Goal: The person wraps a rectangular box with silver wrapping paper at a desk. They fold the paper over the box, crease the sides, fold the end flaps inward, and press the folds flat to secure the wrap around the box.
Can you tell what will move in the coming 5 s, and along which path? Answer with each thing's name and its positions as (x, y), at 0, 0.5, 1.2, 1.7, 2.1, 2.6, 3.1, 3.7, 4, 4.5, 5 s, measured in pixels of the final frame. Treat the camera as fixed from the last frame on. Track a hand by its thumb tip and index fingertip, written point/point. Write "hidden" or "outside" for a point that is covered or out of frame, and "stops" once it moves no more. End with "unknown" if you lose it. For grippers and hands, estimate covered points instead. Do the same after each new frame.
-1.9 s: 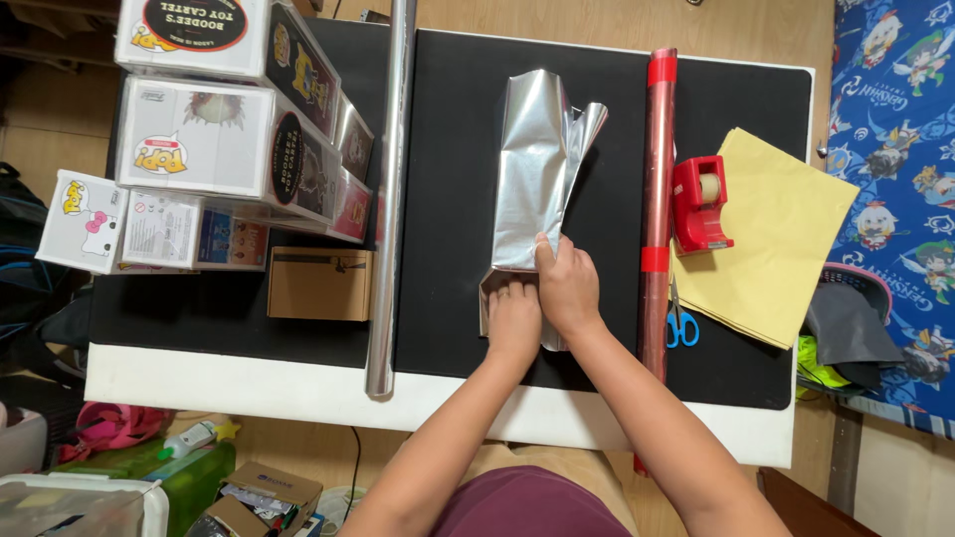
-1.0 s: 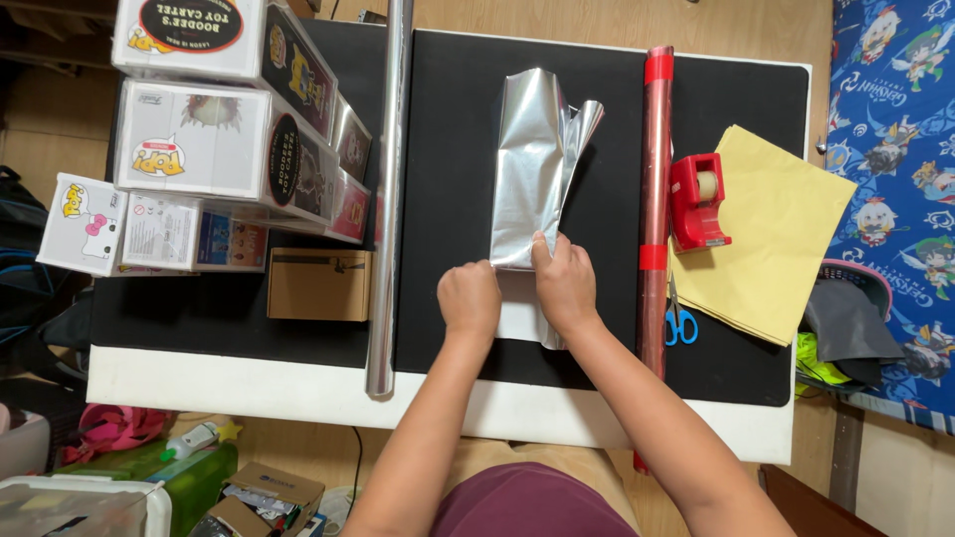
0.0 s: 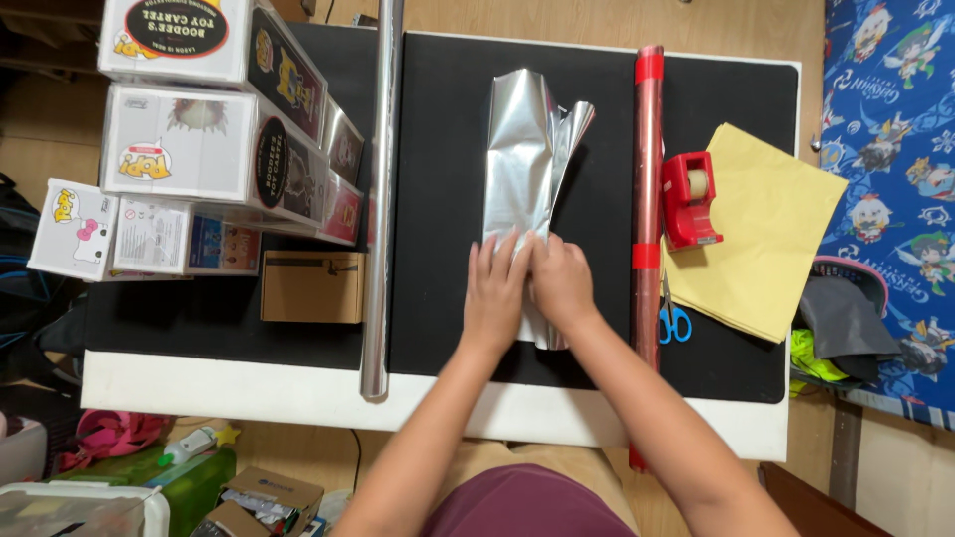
box wrapped in silver paper: (522, 206) (511, 204) (529, 216) (540, 219) stops
left hand: (519, 278)/(524, 240) (508, 251)/(515, 218) (502, 262)/(515, 233) (526, 256)/(536, 234) (513, 271)/(544, 239) (524, 268)/(541, 243) (525, 272)/(532, 234) (543, 317)/(540, 285) (537, 321)/(542, 291) (531, 322)/(527, 297) (528, 322)/(533, 297)
right hand: (533, 263)/(531, 234) (545, 263)/(542, 218) (514, 258)/(526, 236) (608, 292)/(591, 271) (587, 305)/(574, 284) (570, 295)/(565, 278) (532, 343)/(572, 282) (549, 325)/(573, 282) (550, 326)/(575, 279) (550, 321)/(575, 279) (549, 325)/(565, 286)

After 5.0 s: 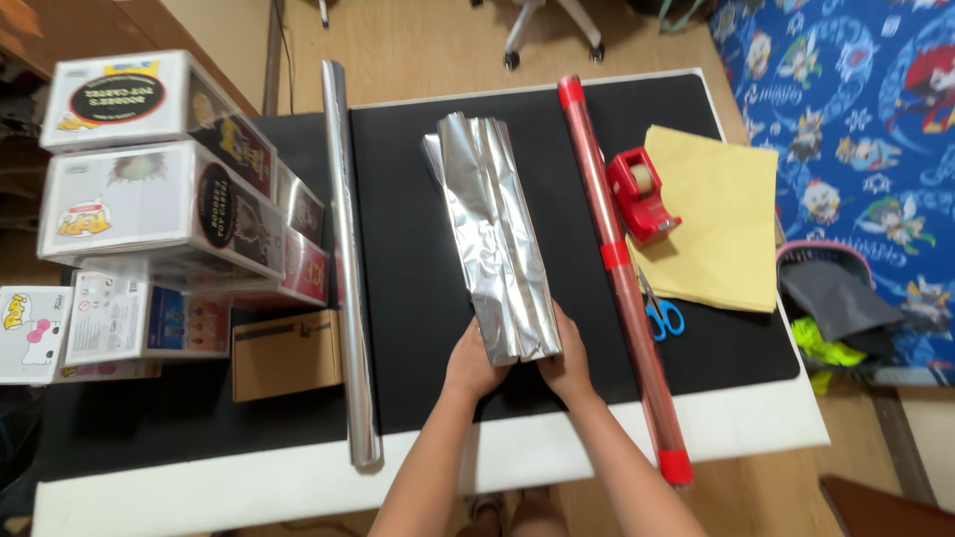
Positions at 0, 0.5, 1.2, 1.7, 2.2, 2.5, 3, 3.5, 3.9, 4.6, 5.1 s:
left hand: (514, 343)/(514, 317) (524, 346)/(514, 311) (526, 350)/(517, 316) (522, 347)/(511, 314) (501, 321)/(497, 307) (494, 313)/(496, 305) (487, 311)/(487, 304) (523, 362)/(497, 334) (522, 345)/(508, 326) (503, 332)/(503, 342) (509, 331)/(498, 323)
right hand: (535, 339)/(542, 295) (540, 342)/(548, 313) (530, 353)/(532, 328) (541, 336)/(528, 315) (550, 305)/(551, 289) (548, 286)/(543, 254) (546, 287)/(548, 250) (536, 294)/(538, 258) (530, 290)/(540, 256) (534, 285)/(546, 254) (529, 288)/(537, 257)

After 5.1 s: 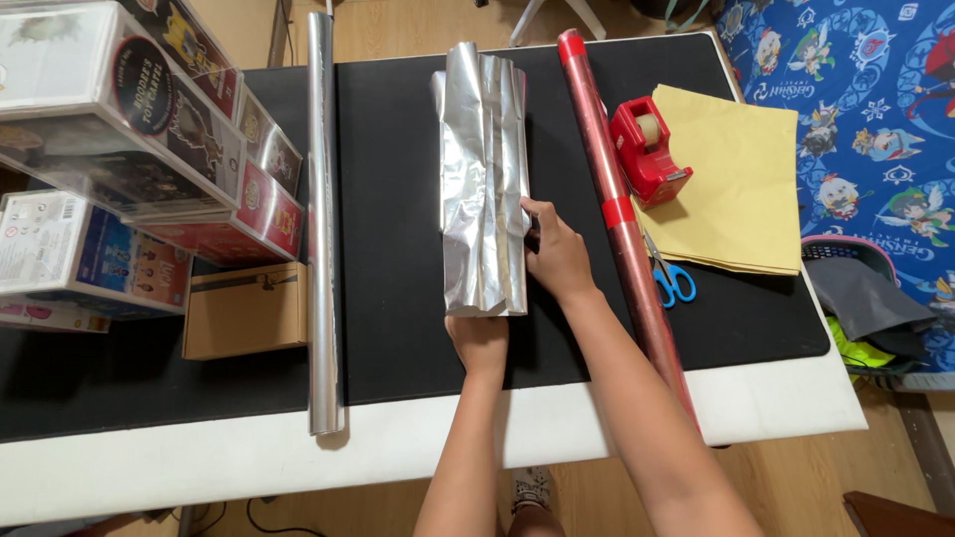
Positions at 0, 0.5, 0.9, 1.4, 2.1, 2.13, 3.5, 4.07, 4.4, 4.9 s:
box wrapped in silver paper: (483, 186) (480, 186) (480, 186) (481, 186) (482, 185) (482, 186) (482, 181) (479, 179) (482, 158) (506, 157)
left hand: (496, 286)/(484, 280) (486, 267)/(454, 285) (482, 276)/(456, 277) (525, 328)/(515, 295) (527, 299)/(496, 261) (526, 299)/(496, 260) (441, 219)/(441, 196) (438, 235)/(422, 189) (441, 199)/(425, 177) (463, 188)/(441, 179)
right hand: (520, 242)/(529, 204) (514, 247)/(526, 208) (508, 246)/(523, 203) (508, 246)/(523, 204) (504, 245)/(521, 202) (502, 245)/(521, 202) (494, 242)/(518, 203) (527, 211)/(526, 172) (506, 217)/(543, 142) (544, 148)/(563, 75)

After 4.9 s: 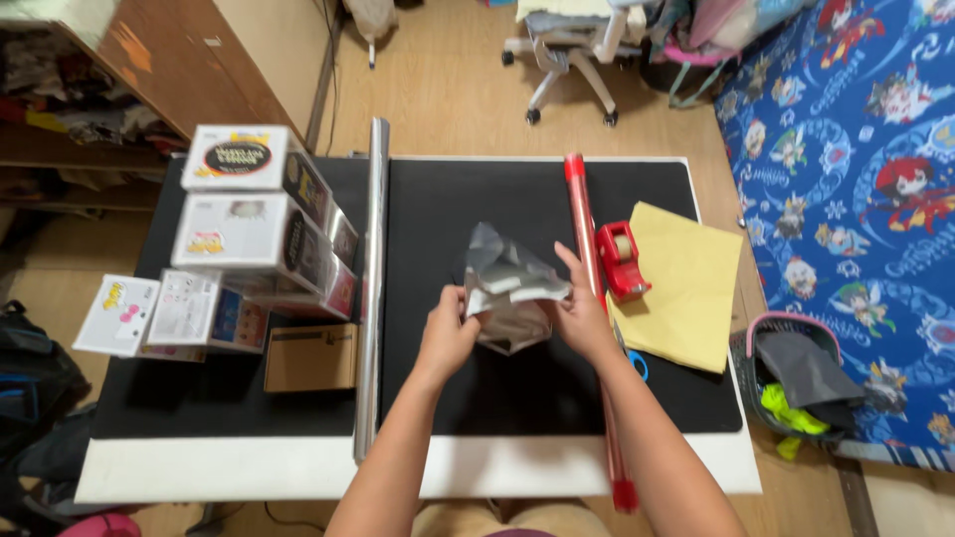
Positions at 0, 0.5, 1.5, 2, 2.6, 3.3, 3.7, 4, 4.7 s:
box wrapped in silver paper: (515, 295) (503, 302) (497, 296) (507, 292) (498, 280) (494, 263) (527, 268) (520, 276) (507, 280)
left hand: (485, 311)/(470, 299) (475, 315)/(462, 301) (464, 286)/(456, 256) (482, 293)/(465, 252) (470, 285)/(473, 275) (475, 279)/(479, 285) (491, 293)/(468, 238) (509, 319)/(491, 264) (494, 326)/(473, 265)
right hand: (540, 297)/(557, 248) (523, 304)/(520, 266) (522, 298)/(521, 251) (551, 266)/(538, 259) (522, 303)/(547, 246) (502, 327)/(507, 293) (533, 311)/(551, 269) (535, 320)/(547, 279) (542, 300)/(558, 266)

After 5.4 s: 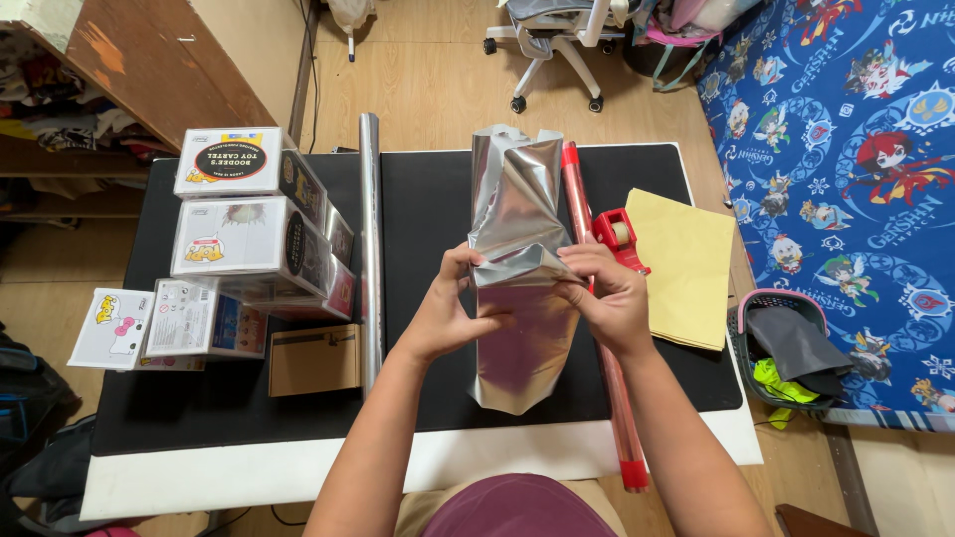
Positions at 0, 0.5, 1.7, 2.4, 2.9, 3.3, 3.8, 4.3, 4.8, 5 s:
box wrapped in silver paper: (521, 276) (506, 267) (530, 282) (534, 289) (535, 286) (542, 290) (545, 295) (548, 291) (556, 298) (556, 299)
left hand: (512, 324)/(483, 262) (513, 314)/(495, 254) (518, 334)/(498, 267) (518, 345)/(503, 279) (522, 345)/(508, 280) (527, 352)/(517, 282) (525, 355)/(522, 304) (530, 351)/(520, 305) (532, 363)/(531, 306) (531, 371)/(547, 322)
right hand: (552, 286)/(558, 270) (563, 287)/(574, 272) (557, 304)/(552, 267) (575, 334)/(564, 279) (575, 318)/(568, 285) (554, 329)/(551, 293) (559, 324)/(567, 271) (569, 299)/(588, 254) (564, 308)/(573, 248) (561, 313)/(565, 262)

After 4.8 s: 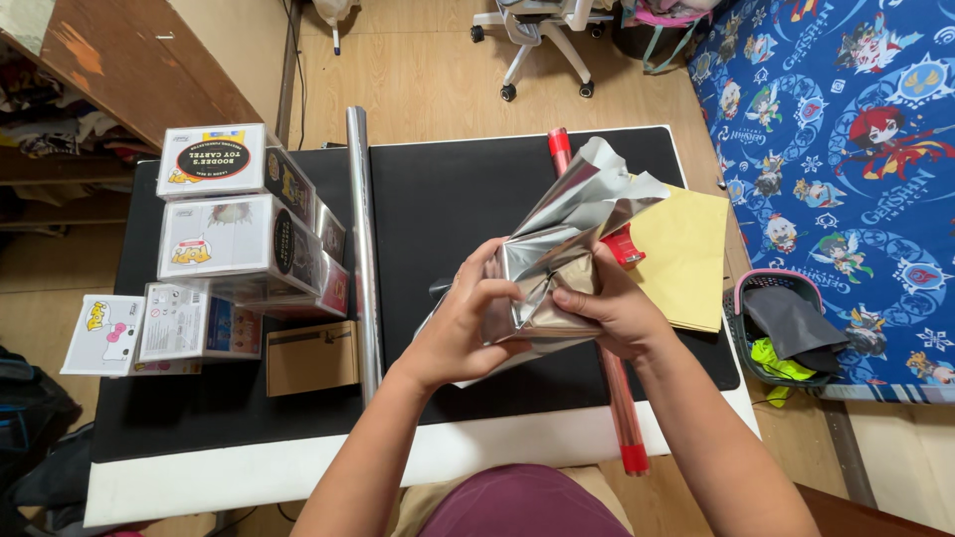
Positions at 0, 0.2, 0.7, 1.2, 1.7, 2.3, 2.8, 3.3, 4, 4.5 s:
box wrapped in silver paper: (549, 286) (550, 287) (545, 289) (556, 301) (562, 311) (569, 328) (567, 327) (569, 326) (569, 327) (563, 320)
left hand: (527, 352)/(523, 296) (526, 361)/(540, 311) (522, 355)/(514, 306) (526, 370)/(531, 331) (534, 381)/(539, 345) (533, 398)/(546, 366) (526, 400)/(537, 366) (534, 394)/(545, 363) (532, 387)/(543, 355) (532, 385)/(538, 347)
right hand: (557, 296)/(565, 236) (555, 301)/(558, 250) (607, 337)/(575, 233) (584, 321)/(567, 234) (573, 315)/(561, 263) (580, 334)/(570, 281) (602, 334)/(593, 260) (606, 289)/(608, 267) (596, 314)/(574, 280) (597, 305)/(597, 243)

